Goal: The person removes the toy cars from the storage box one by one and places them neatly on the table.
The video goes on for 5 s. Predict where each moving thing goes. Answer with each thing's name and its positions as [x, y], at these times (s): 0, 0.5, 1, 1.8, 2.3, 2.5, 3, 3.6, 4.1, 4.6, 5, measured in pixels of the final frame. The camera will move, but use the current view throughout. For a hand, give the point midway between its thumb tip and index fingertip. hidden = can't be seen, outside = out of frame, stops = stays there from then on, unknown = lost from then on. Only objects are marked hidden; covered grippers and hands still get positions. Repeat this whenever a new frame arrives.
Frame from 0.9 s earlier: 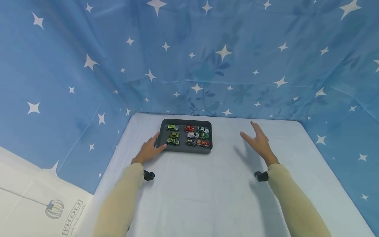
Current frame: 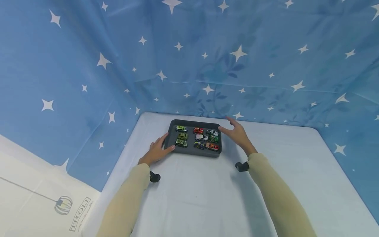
lime green and silver toy car: [182, 128] [182, 128] [182, 128] [182, 128] [182, 128] [182, 128] [181, 128] [181, 128] [181, 128] [182, 124] [189, 120]
right hand: [225, 122] [211, 123] [199, 123] [186, 122] [184, 120] [183, 119] [181, 122] [181, 126] [182, 127] [183, 121] [191, 117]

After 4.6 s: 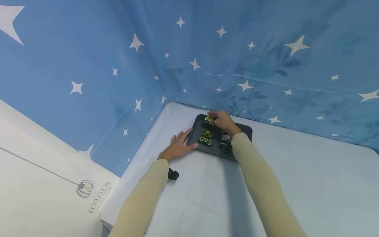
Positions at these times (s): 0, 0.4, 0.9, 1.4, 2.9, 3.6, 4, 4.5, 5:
lime green and silver toy car: [209, 120] [218, 118] [229, 118] [247, 121] [265, 143] stops
right hand: [211, 118] [221, 115] [232, 114] [251, 118] [269, 142] [268, 143] [272, 137] [273, 135] [267, 131]

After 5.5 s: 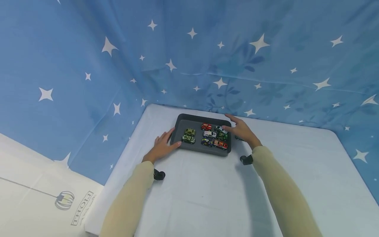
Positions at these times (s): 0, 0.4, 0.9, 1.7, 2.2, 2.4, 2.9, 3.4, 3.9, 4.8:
right hand: [227, 120] [214, 118] [202, 117] [191, 119] [191, 124] [191, 126] [189, 128] [189, 130] [190, 130] [192, 127]

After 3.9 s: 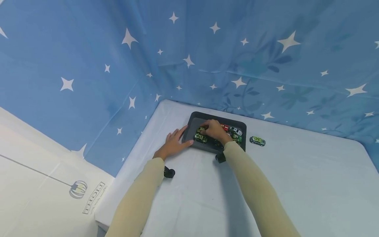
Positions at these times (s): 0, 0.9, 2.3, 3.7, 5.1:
olive green toy car: [202, 130] [205, 128] [229, 127] [258, 142] [260, 153]
right hand: [203, 129] [206, 127] [232, 129] [262, 144] [262, 154]

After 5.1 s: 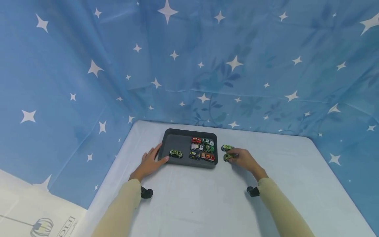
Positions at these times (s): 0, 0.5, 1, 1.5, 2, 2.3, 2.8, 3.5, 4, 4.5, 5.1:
right hand: [232, 158] [231, 153] [230, 147] [227, 142] [221, 136] [215, 134] [203, 130] [186, 134] [178, 143] [175, 148] [175, 153]

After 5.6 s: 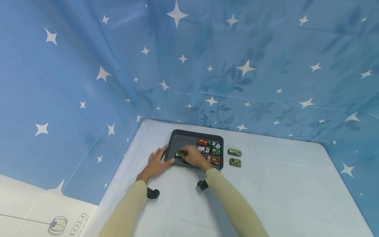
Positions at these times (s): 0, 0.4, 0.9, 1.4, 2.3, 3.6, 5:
green and black toy race car: [181, 155] [181, 155] [180, 154] [187, 153] [206, 150] [233, 160] [235, 171]
right hand: [182, 155] [182, 156] [182, 155] [188, 154] [209, 151] [237, 161] [238, 172]

